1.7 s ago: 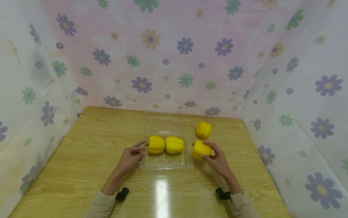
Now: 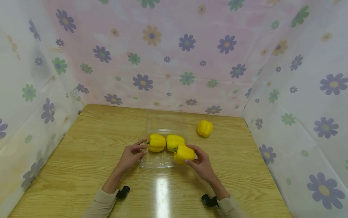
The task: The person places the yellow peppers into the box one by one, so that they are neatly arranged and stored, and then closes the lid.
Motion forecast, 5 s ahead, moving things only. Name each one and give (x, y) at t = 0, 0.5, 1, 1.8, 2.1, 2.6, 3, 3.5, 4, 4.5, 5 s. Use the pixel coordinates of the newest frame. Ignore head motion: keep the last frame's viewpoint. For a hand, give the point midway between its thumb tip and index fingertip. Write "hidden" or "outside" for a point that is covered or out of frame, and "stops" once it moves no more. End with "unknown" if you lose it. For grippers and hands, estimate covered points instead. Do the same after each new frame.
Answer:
yellow bell pepper: (184, 154) (178, 155) (171, 156) (162, 156) (159, 156) (158, 156) stops
right hand: (189, 153) (181, 153) (174, 154) (165, 153) (163, 154) (162, 154) (162, 155) (161, 156) stops

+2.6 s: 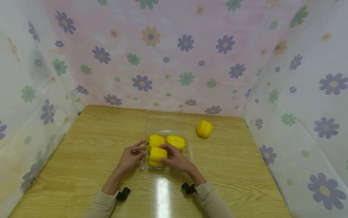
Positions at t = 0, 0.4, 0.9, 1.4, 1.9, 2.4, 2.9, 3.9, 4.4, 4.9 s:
right hand: (162, 154) (162, 155) (161, 156) (159, 159) (159, 158) (159, 158) (159, 158) (165, 155) (181, 149) (199, 141)

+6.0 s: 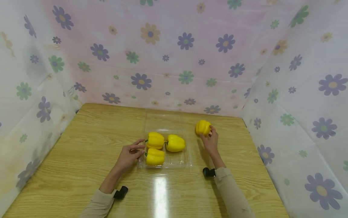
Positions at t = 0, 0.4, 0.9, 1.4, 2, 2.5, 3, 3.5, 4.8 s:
yellow bell pepper: (203, 128) (203, 127) (202, 127) (202, 130) (203, 134) (201, 135) (199, 138) (194, 143) (179, 156)
right hand: (209, 129) (209, 127) (209, 126) (209, 129) (210, 132) (208, 135) (205, 140) (200, 144) (184, 154)

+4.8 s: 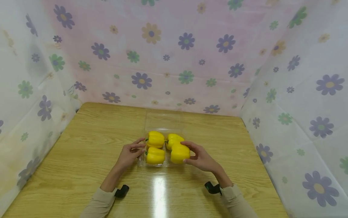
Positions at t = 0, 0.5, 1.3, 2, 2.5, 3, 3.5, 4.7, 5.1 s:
right hand: (184, 152) (183, 153) (181, 156) (181, 154) (180, 154) (180, 154) (180, 154) (195, 138) (193, 134)

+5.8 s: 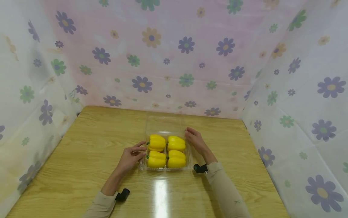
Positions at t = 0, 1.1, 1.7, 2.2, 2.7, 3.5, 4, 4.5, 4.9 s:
left hand: (149, 152) (149, 151) (149, 150) (149, 151) (149, 151) (149, 151) (149, 151) (146, 146) (142, 144)
right hand: (190, 130) (192, 123) (193, 121) (194, 123) (195, 127) (197, 131) (199, 133) (197, 142) (196, 148)

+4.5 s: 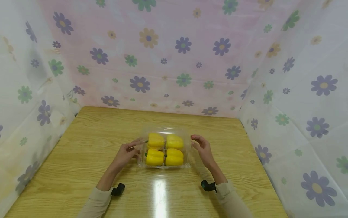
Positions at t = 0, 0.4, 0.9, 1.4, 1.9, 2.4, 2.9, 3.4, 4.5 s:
left hand: (144, 145) (140, 143) (140, 154) stops
right hand: (194, 140) (194, 146) (191, 157) stops

